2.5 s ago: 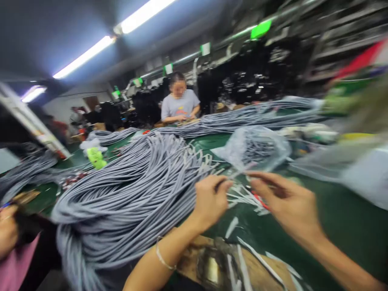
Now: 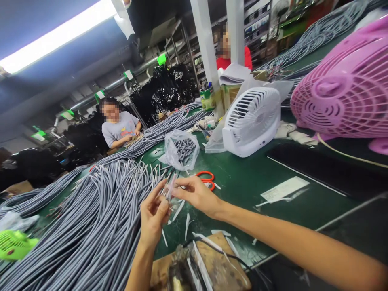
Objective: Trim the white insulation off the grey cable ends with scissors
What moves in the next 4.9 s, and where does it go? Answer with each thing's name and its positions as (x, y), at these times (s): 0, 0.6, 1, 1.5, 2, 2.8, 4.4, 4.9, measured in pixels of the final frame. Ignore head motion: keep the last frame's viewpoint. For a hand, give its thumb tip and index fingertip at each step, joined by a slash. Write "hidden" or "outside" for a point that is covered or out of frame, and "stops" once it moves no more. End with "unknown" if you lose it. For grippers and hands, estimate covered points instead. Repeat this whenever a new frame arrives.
grey cable: (168, 191) (161, 189) (162, 196) (161, 197) (167, 198) (179, 197) hidden hidden
left hand: (168, 199)/(166, 180) (164, 193)/(161, 185) (162, 191)/(163, 188) (159, 188)/(160, 193) (163, 189)/(165, 191) (172, 203)/(178, 207) unknown
right hand: (168, 191)/(168, 196) (179, 222)/(177, 231) (164, 206)/(168, 198) (171, 179)/(177, 183) (170, 193)/(168, 195) (177, 194)/(173, 188) unknown

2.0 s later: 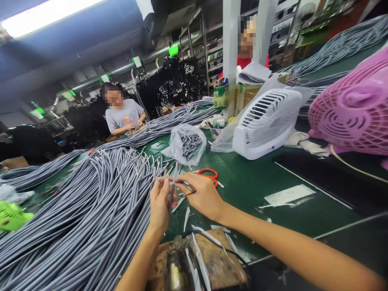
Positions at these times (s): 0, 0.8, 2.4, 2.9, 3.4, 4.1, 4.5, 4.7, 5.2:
grey cable: (173, 188) (186, 188) hidden hidden (165, 208) (170, 190) (170, 193) (161, 189) (134, 189)
small dark metal blade tool: (189, 188) hidden hidden hidden (188, 191) (194, 200) (196, 217) (190, 193) (190, 195)
left hand: (172, 178)/(171, 181) (181, 192)/(184, 198) unknown
right hand: (176, 183)/(174, 185) (183, 185)/(180, 179) unknown

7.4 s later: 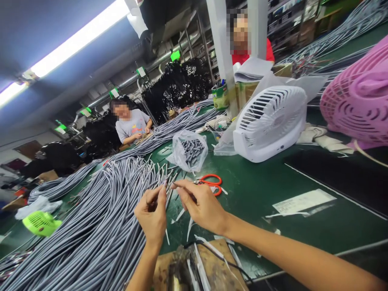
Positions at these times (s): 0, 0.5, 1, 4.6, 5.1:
grey cable: (168, 190) (168, 190) (171, 192) (172, 199) (153, 191)
small dark metal blade tool: (192, 196) (191, 201) hidden hidden (178, 189)
left hand: (165, 190)/(166, 189) (168, 194)/(169, 190) (172, 198)/(174, 194) unknown
right hand: (178, 189)/(169, 190) (177, 194)/(166, 188) (180, 195)/(171, 187) (173, 206)/(174, 199) (173, 210)/(177, 207)

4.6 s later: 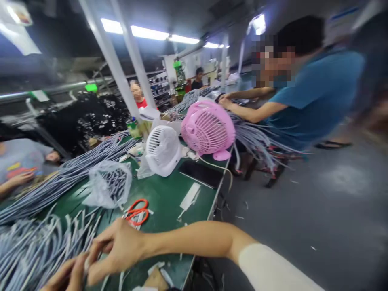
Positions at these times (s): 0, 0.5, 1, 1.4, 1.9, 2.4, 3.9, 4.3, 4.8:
red-handled scissors: (135, 213) (135, 213) (135, 213) (135, 213) (135, 213) hidden (97, 263) (97, 264) (97, 245)
grey cable: (85, 267) (40, 279) (74, 261) (91, 259) (90, 247) (104, 259) outside outside (83, 255)
small dark metal blade tool: hidden (95, 245) hidden hidden hidden (112, 217) hidden hidden hidden
right hand: (86, 279)/(87, 267) (87, 287)/(95, 275) (87, 243)/(81, 227) (91, 249)/(93, 255) (81, 253)/(101, 254) (97, 233)/(104, 239) outside/(100, 262) outside/(114, 250) (73, 261)/(100, 242)

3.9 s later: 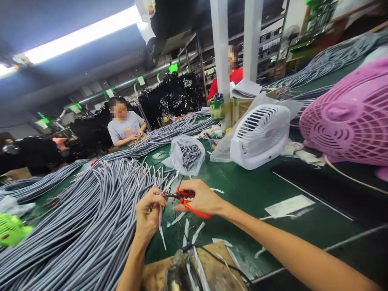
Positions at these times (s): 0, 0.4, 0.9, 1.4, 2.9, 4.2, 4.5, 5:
red-handled scissors: (188, 201) (188, 202) (193, 189) (190, 185) (187, 205) (223, 186) stops
grey cable: (161, 202) (163, 202) (177, 191) (168, 193) (163, 197) hidden hidden hidden
left hand: (163, 199)/(165, 210) (165, 199)/(168, 209) (177, 195)/(177, 202) (171, 194)/(170, 194) (165, 195)/(157, 193) outside (144, 215)/(145, 206) (159, 190)/(162, 187)
right hand: (170, 210)/(183, 202) (171, 207)/(194, 201) (175, 190)/(187, 189) (174, 190)/(185, 187) (176, 197)/(187, 206) (192, 214)/(184, 217) (186, 244)/(180, 243) (179, 208)/(174, 206)

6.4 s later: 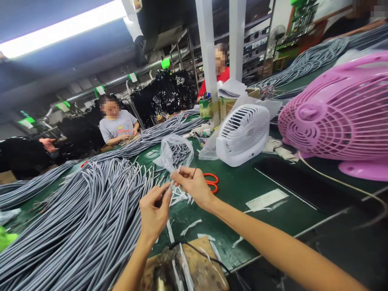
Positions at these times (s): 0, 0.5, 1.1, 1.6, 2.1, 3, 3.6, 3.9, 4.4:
grey cable: (171, 185) (161, 182) (167, 184) (158, 186) (159, 188) (152, 183) (161, 188) stops
small dark metal blade tool: (192, 174) (181, 193) hidden hidden hidden (182, 190) (180, 195) (180, 197) hidden
left hand: (170, 191)/(173, 184) (162, 189)/(161, 179) (167, 191)/(167, 183) (158, 190)/(158, 186) (158, 194)/(158, 188) (153, 185)/(154, 183) (161, 191)/(161, 187) (162, 192)/(164, 189) (159, 192)/(163, 191)
right hand: (169, 173)/(173, 180) (167, 183)/(166, 191) (167, 183)/(171, 195) (169, 187)/(168, 194) (168, 187)/(166, 192) (169, 187)/(166, 192) (167, 187)/(165, 193) (167, 189)/(166, 196) (165, 193)/(164, 198)

